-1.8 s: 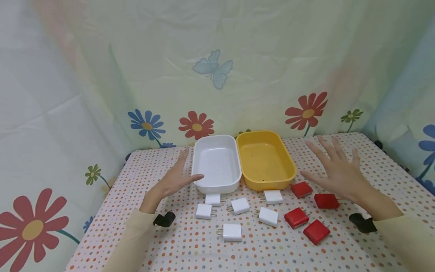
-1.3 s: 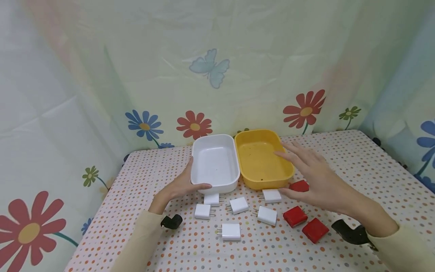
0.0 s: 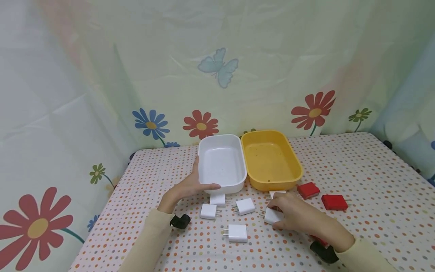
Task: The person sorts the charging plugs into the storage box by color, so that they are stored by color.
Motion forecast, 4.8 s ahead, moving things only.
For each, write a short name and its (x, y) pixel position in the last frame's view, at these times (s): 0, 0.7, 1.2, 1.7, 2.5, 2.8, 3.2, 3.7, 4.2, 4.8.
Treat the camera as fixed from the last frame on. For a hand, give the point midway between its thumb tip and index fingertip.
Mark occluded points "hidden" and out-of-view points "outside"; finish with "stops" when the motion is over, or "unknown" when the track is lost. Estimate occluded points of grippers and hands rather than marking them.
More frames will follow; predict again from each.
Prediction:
white charging plug: (273, 216) (271, 198) (227, 169) (216, 176) (210, 179) stops
right hand: (278, 221) (275, 203) (235, 171) (225, 177) (220, 179) (221, 179) (222, 176) (249, 170) (279, 193) (282, 204)

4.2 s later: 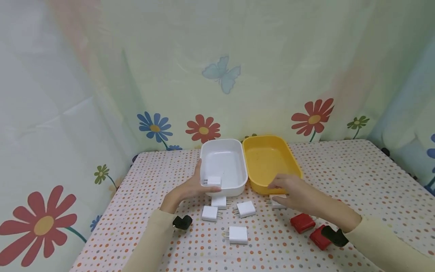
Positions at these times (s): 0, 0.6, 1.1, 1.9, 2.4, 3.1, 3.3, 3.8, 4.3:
white charging plug: (279, 201) (278, 204) (277, 209) (277, 211) (260, 203) (229, 178) stops
right hand: (279, 196) (282, 207) (281, 211) (281, 216) (263, 205) (237, 179) stops

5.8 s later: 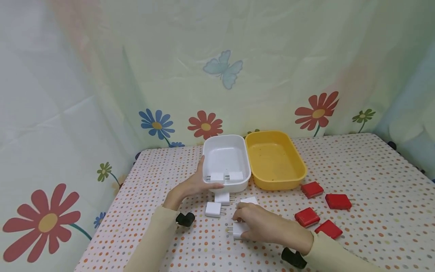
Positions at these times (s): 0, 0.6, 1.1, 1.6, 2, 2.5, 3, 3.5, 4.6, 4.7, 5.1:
white charging plug: (240, 230) (241, 231) (241, 230) (241, 227) (234, 181) (222, 165) (217, 164) (215, 167) stops
right hand: (246, 232) (248, 234) (248, 235) (247, 230) (239, 183) (230, 165) (227, 164) (226, 166) (242, 196) (246, 201) (254, 209)

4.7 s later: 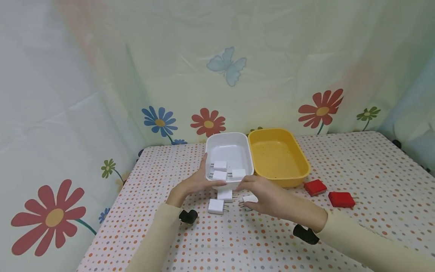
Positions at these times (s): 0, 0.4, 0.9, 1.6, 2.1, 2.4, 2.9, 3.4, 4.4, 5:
white charging plug: (251, 201) (252, 202) (250, 204) (250, 204) (247, 177) (243, 158) (239, 156) (236, 162) stops
right hand: (249, 199) (256, 206) (258, 206) (259, 206) (254, 180) (250, 160) (247, 157) (245, 159) (238, 160) (219, 196)

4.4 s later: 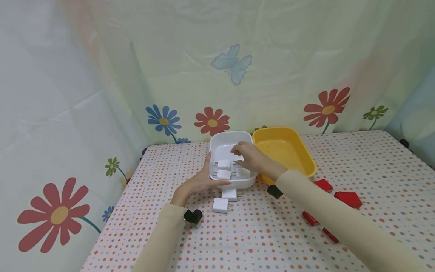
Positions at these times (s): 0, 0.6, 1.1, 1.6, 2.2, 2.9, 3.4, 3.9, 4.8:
white charging plug: (220, 205) (220, 205) (220, 205) (219, 207) (220, 214) (221, 214) (230, 199) (242, 153) hidden
right hand: (243, 159) (224, 196) (227, 208) (230, 208) (230, 215) (229, 216) (237, 201) (250, 155) (249, 148)

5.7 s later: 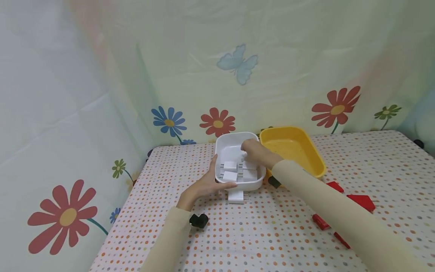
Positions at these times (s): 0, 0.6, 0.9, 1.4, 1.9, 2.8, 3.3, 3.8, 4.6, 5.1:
white charging plug: (236, 196) (236, 196) (236, 196) (235, 198) (237, 207) (238, 179) (236, 155) (232, 148) (225, 154) (226, 154)
right hand: (253, 154) (241, 176) (245, 197) (248, 203) (246, 207) (246, 182) (245, 155) (241, 147) (237, 153) (236, 152)

